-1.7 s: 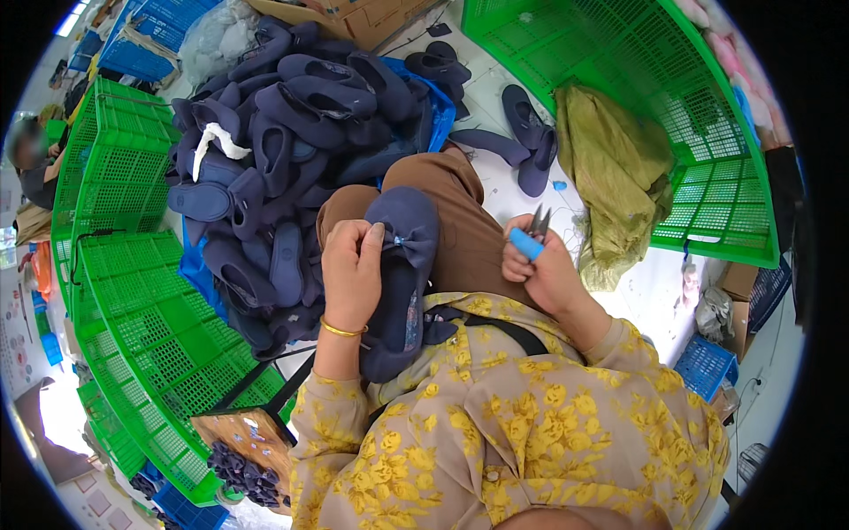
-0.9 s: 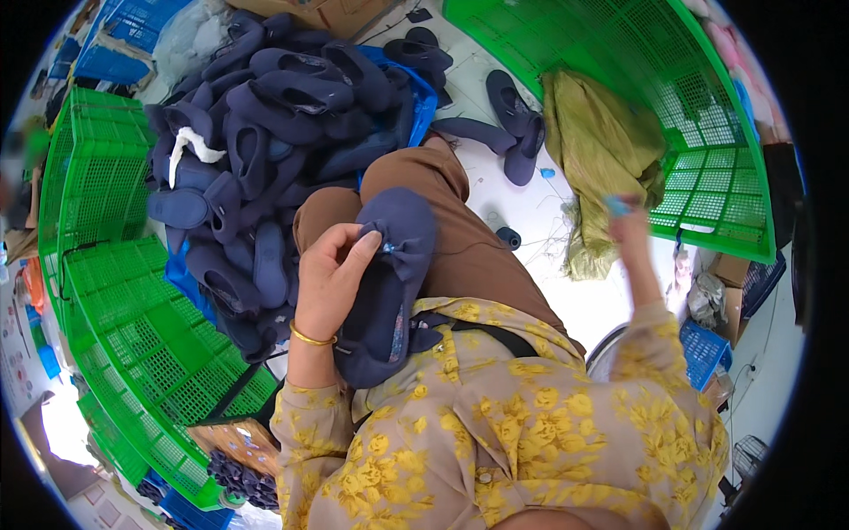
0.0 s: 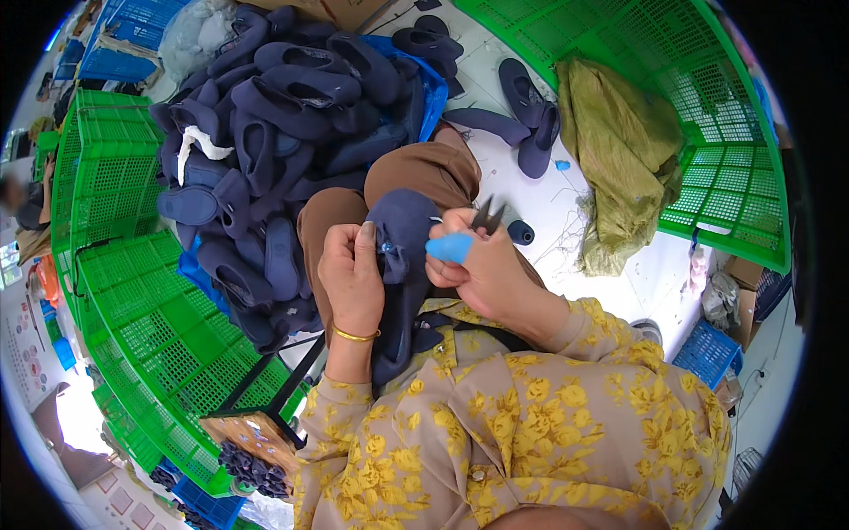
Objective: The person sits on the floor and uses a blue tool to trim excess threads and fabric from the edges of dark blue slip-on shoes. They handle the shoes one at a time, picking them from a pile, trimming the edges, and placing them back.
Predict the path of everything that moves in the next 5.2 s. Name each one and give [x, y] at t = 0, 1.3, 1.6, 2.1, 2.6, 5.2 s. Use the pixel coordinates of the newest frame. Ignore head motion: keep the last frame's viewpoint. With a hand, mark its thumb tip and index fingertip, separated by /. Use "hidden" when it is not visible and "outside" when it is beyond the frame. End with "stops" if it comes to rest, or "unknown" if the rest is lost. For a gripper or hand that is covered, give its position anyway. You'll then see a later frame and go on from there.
black thread snips: [480, 225] [447, 255] [444, 255] [445, 254] [444, 252] hidden
sewing needle with dark thread: [435, 219] [418, 255] [409, 256] [411, 254] [409, 253] hidden
left hand: [371, 225]/[369, 240] [381, 248]/[386, 240] [380, 246]/[386, 239] [384, 241]/[394, 240] [384, 243]/[393, 240] [413, 261]/[404, 259]
right hand: [435, 243]/[478, 250] [430, 269]/[427, 264] [436, 268]/[421, 259] [433, 266]/[415, 257] [442, 266]/[426, 249] unknown

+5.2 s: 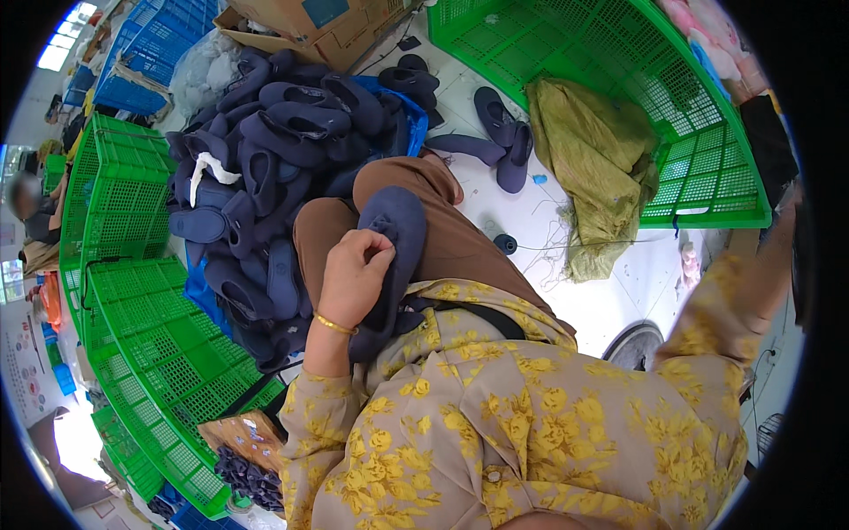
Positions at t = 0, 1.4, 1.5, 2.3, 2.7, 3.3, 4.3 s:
black thread snips: hidden [667, 176] [665, 173] [602, 163] [455, 246] [421, 227] [416, 239]
sewing needle with dark thread: hidden hidden hidden hidden hidden [398, 225] [390, 256]
left hand: [391, 251]/[384, 251] [353, 260]/[358, 259] [355, 255]/[358, 256] [377, 245]/[370, 245] [402, 255]/[396, 261] [389, 274]/[389, 265] [378, 260]/[381, 258]

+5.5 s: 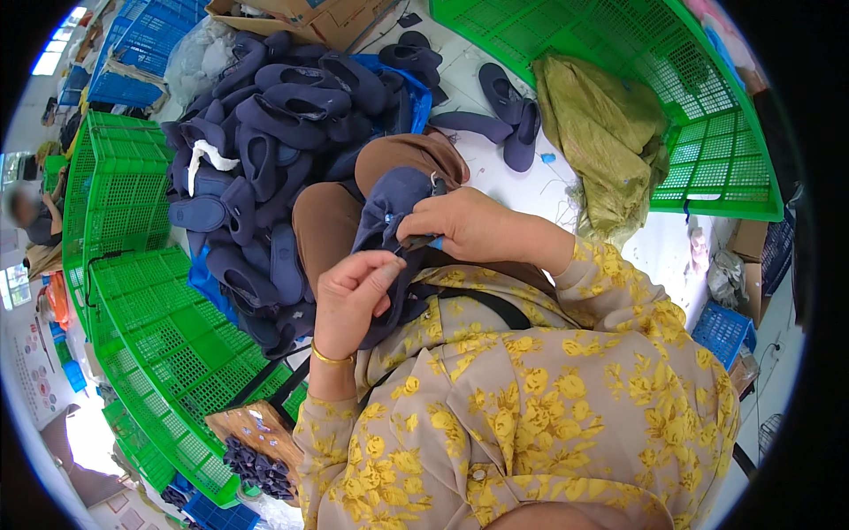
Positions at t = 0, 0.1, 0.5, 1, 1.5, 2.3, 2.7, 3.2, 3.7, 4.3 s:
navy slip-on shoe with bow: [390, 252] [391, 257] [380, 244] [393, 245] [394, 246] [400, 244] [392, 250] [393, 254] [382, 258] [148, 359]
black thread snips: [419, 235] [424, 230] [428, 222] [498, 116] [713, 145] [775, 163] [450, 209] [433, 208] [416, 217] [484, 169]
sewing needle with dark thread: [399, 249] hidden hidden hidden hidden hidden hidden [394, 233] hidden hidden
left hand: [388, 264]/[396, 262] [377, 250]/[385, 248] [398, 259]/[400, 252] [382, 234]/[382, 231] [383, 230]/[379, 228] [396, 224]/[398, 219] [379, 222]/[381, 226] [384, 227]/[385, 231] [362, 261]/[344, 235] [155, 383]/[158, 372]
right hand: [442, 233]/[410, 237] [439, 235]/[408, 240] [405, 238]/[396, 225] [480, 118]/[472, 111] [714, 127]/[712, 122] [763, 153]/[769, 144] [445, 230]/[445, 213] [431, 236]/[428, 225] [407, 238]/[390, 221] [463, 182]/[460, 178]

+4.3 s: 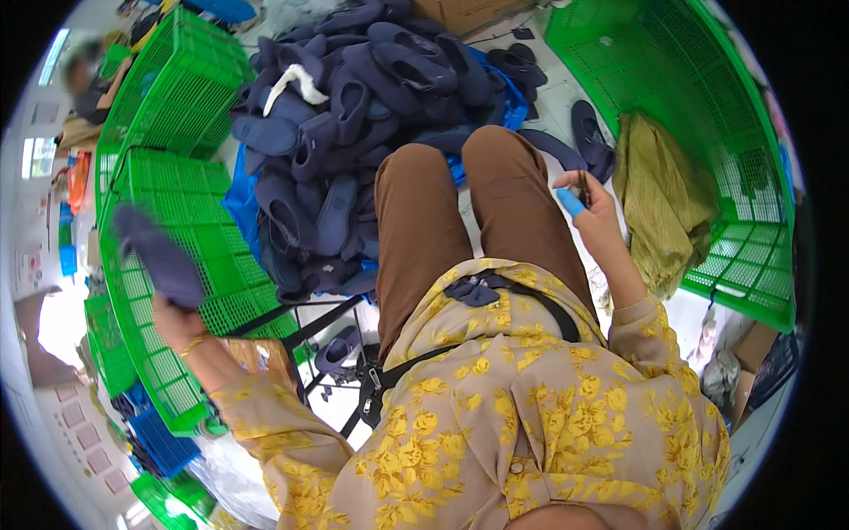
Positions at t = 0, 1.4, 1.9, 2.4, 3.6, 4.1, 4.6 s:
navy slip-on shoe: [336, 215] [349, 216] [459, 244] [468, 245] [511, 246] stops
black thread snips: [582, 191] [529, 182] [556, 183] [526, 166] [569, 271] [561, 272] [553, 291]
navy fabric bow with silver center: [472, 289] [472, 289] hidden hidden [492, 269] [469, 275] [469, 296]
left hand: [160, 285]/[167, 275] [360, 228]/[347, 232] [419, 233]/[446, 215] [431, 246]/[429, 218] [476, 282]/[483, 263] [492, 297]/[495, 278] [473, 320]/[475, 293]
right hand: [561, 194]/[559, 190] [521, 181]/[517, 166] [533, 183]/[524, 183] [501, 162]/[510, 151] [533, 294]/[529, 274] [518, 296]/[521, 256] [525, 318]/[522, 300]

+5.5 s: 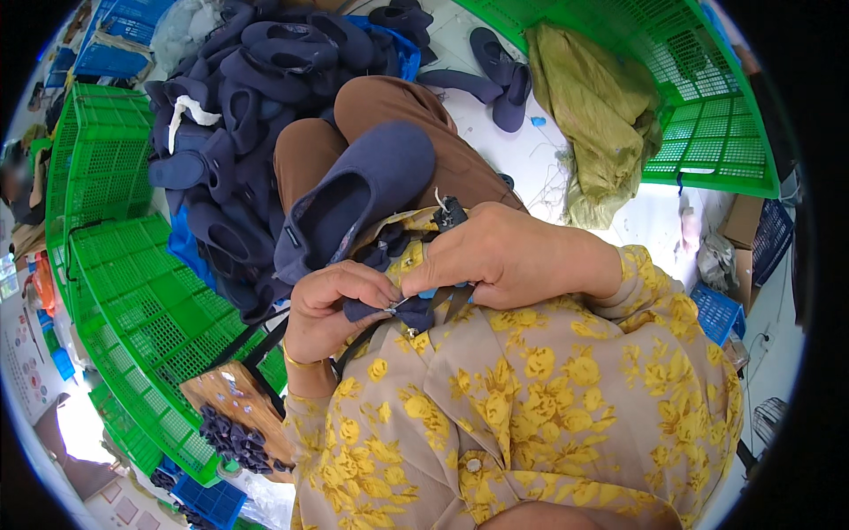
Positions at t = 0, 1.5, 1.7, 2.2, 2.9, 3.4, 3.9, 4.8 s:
black thread snips: [451, 252] [444, 260] [447, 264] [454, 257] [437, 253] [614, 67] [527, 112] [430, 172]
navy fabric bow with silver center: [393, 307] [402, 305] [406, 302] [420, 285] [412, 254] [381, 243] [397, 219] [386, 176]
sewing needle with dark thread: [399, 302] [405, 300] [408, 297] hidden hidden hidden hidden [395, 174]
left hand: [389, 316]/[382, 304] [404, 314]/[394, 296] [408, 309]/[398, 291] [416, 290]/[415, 275] [406, 255]/[407, 248] [370, 252]/[373, 241] [385, 216]/[386, 222] [356, 191]/[367, 190]
right hand: [460, 291]/[411, 292] [460, 290]/[416, 294] [459, 289]/[417, 293] [461, 281]/[425, 280] [433, 249]/[406, 248] [601, 65]/[568, 54] unknown

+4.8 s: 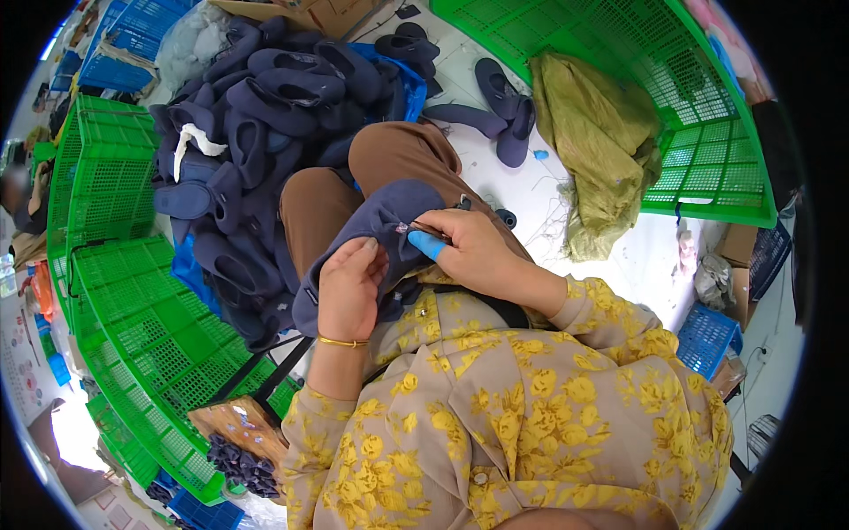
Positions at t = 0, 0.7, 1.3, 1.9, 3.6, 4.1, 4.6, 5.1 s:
navy slip-on shoe: [367, 249] [371, 250] [370, 250] [374, 248] [357, 263] [375, 267] [392, 262] [385, 264]
black thread snips: [442, 227] [434, 233] [433, 242] [438, 253] [430, 218] hidden [698, 170] [474, 261]
navy fabric bow with silver center: [399, 229] [397, 236] [394, 246] [389, 248] [392, 249] [388, 260] [418, 266] [418, 268]
sewing needle with dark thread: [409, 228] [404, 235] [402, 245] [400, 247] hidden hidden hidden [434, 265]
left hand: [370, 243]/[380, 241] [374, 245]/[380, 242] [389, 242]/[383, 254] [382, 252]/[392, 234] [388, 279]/[400, 251] [389, 263]/[378, 276] [414, 269]/[421, 260] [411, 269]/[421, 255]
right hand: [421, 241]/[418, 235] [421, 249]/[413, 240] [418, 253]/[422, 245] [424, 266]/[412, 250] [412, 220]/[405, 206] [761, 124]/[758, 123] [559, 190]/[547, 171] [475, 269]/[452, 256]

